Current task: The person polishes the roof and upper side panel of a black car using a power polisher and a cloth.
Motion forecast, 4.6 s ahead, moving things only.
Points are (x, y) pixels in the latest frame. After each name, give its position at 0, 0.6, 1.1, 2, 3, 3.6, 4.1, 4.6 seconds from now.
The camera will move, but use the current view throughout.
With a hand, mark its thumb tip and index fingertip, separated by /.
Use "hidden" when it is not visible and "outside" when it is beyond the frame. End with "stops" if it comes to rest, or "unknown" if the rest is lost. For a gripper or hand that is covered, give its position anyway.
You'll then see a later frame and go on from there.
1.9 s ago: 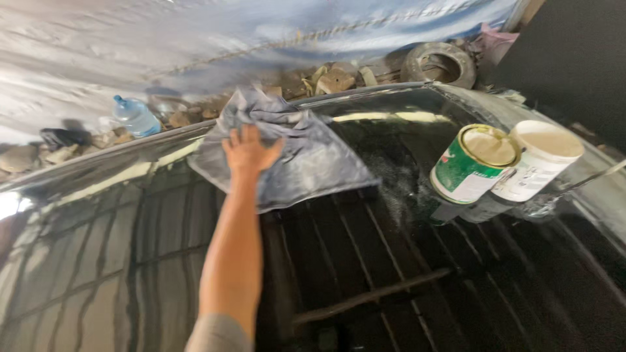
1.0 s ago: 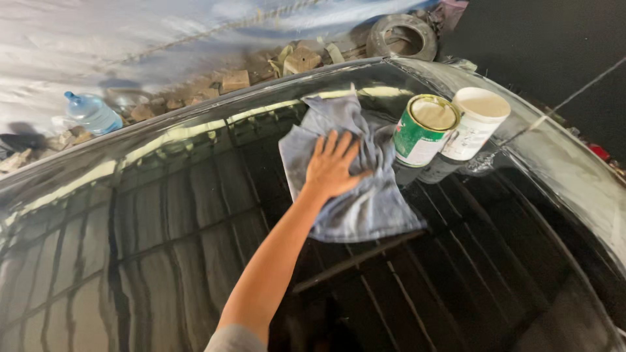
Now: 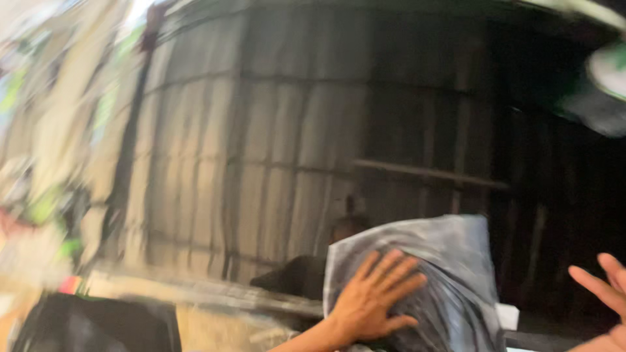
blue-gray polishing cloth: (416, 284) (138, 241) outside (271, 247) (542, 223) (589, 178) (557, 63) (565, 36)
left hand: (414, 323)/(419, 275) (106, 270)/(79, 277) outside outside (430, 272)/(402, 125) (508, 236)/(501, 155) outside outside
right hand: (583, 315)/(614, 274) (450, 328)/(441, 237) (498, 302)/(479, 241) (319, 302)/(316, 230) outside outside unknown

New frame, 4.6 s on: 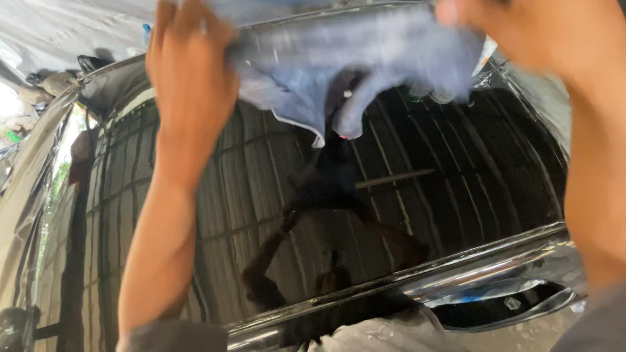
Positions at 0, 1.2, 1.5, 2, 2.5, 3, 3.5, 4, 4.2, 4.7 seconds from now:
blue-gray polishing cloth: (347, 59) (386, 143) (282, 119) (151, 189) (173, 228) (395, 178) (291, 236) (241, 304) (292, 283) (393, 223)
left hand: (214, 70)/(226, 48) (394, 116)/(377, 92) (271, 95)/(248, 80) (114, 183)/(90, 181) (170, 222)/(129, 219) (414, 170)/(385, 144) (279, 234)/(247, 216) (234, 303)/(197, 317) (302, 273)/(263, 275) (379, 233)/(345, 212)

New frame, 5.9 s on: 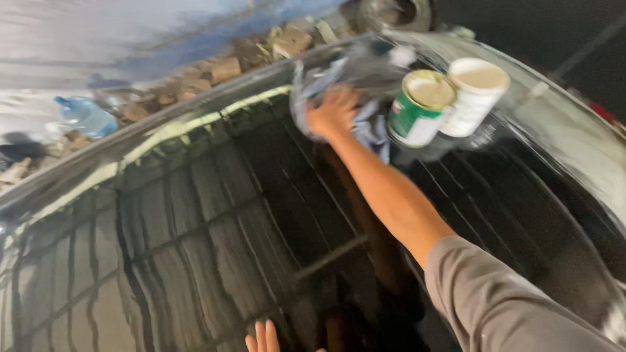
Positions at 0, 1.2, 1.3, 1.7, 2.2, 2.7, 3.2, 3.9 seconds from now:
blue-gray polishing cloth: (347, 98) outside outside outside (507, 195) (255, 309) outside outside
left hand: (317, 338)/(269, 321) outside outside outside outside outside outside outside
right hand: (311, 102)/(338, 85) outside/(466, 348) outside outside (473, 187)/(500, 167) outside outside outside

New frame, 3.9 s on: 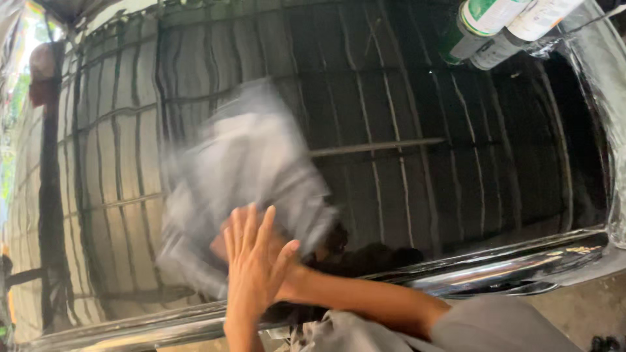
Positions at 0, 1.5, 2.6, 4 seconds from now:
blue-gray polishing cloth: (246, 191) (493, 307) (342, 115) (113, 223)
left hand: (291, 245)/(263, 210) (451, 344)/(480, 299) (297, 179)/(294, 164) (222, 172)/(188, 145)
right hand: (232, 282)/(219, 240) (507, 330)/(521, 307) (401, 189)/(413, 169) (122, 256)/(91, 231)

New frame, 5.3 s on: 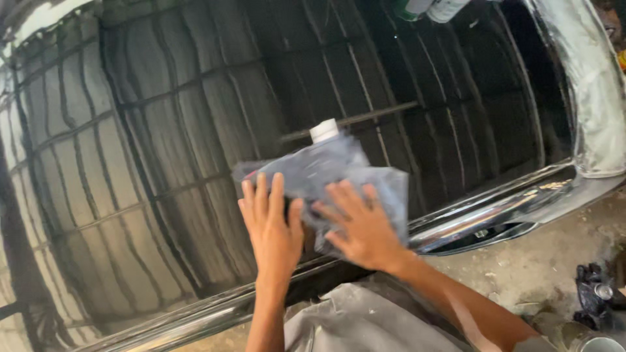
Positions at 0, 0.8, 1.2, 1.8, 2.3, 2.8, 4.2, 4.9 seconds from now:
blue-gray polishing cloth: (333, 191) (406, 154) (512, 130) (523, 130) (575, 206) (575, 236) (602, 220) outside
left hand: (301, 202)/(280, 176) (383, 230)/(354, 198) (465, 245)/(452, 223) (497, 205)/(479, 198) (502, 226)/(500, 231) (519, 262)/(506, 260) (607, 237)/(608, 232) outside
right hand: (328, 238)/(317, 205) (382, 202)/(382, 170) (477, 163)/(481, 133) (491, 162)/(493, 129) (546, 233)/(558, 205) (539, 264)/(560, 238) (576, 259)/(593, 233) (609, 233)/outside

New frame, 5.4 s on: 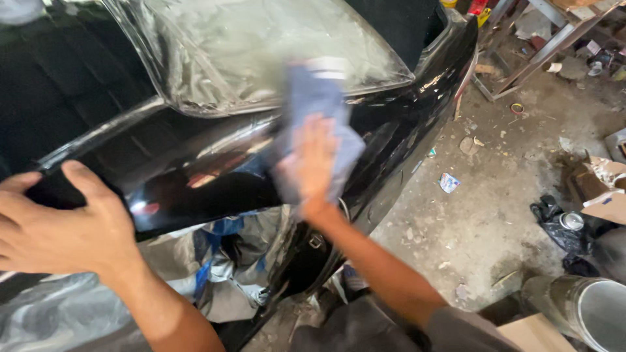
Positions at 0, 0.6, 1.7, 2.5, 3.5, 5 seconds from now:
blue-gray polishing cloth: (316, 132) (327, 157) (139, 180) (75, 225) outside (296, 172)
left hand: (77, 180)/(47, 193) (48, 189)/(25, 198) outside outside outside outside
right hand: (289, 161)/(303, 133) (290, 165)/(308, 138) (128, 230)/(114, 169) (58, 256)/(54, 211) outside (267, 176)/(295, 175)

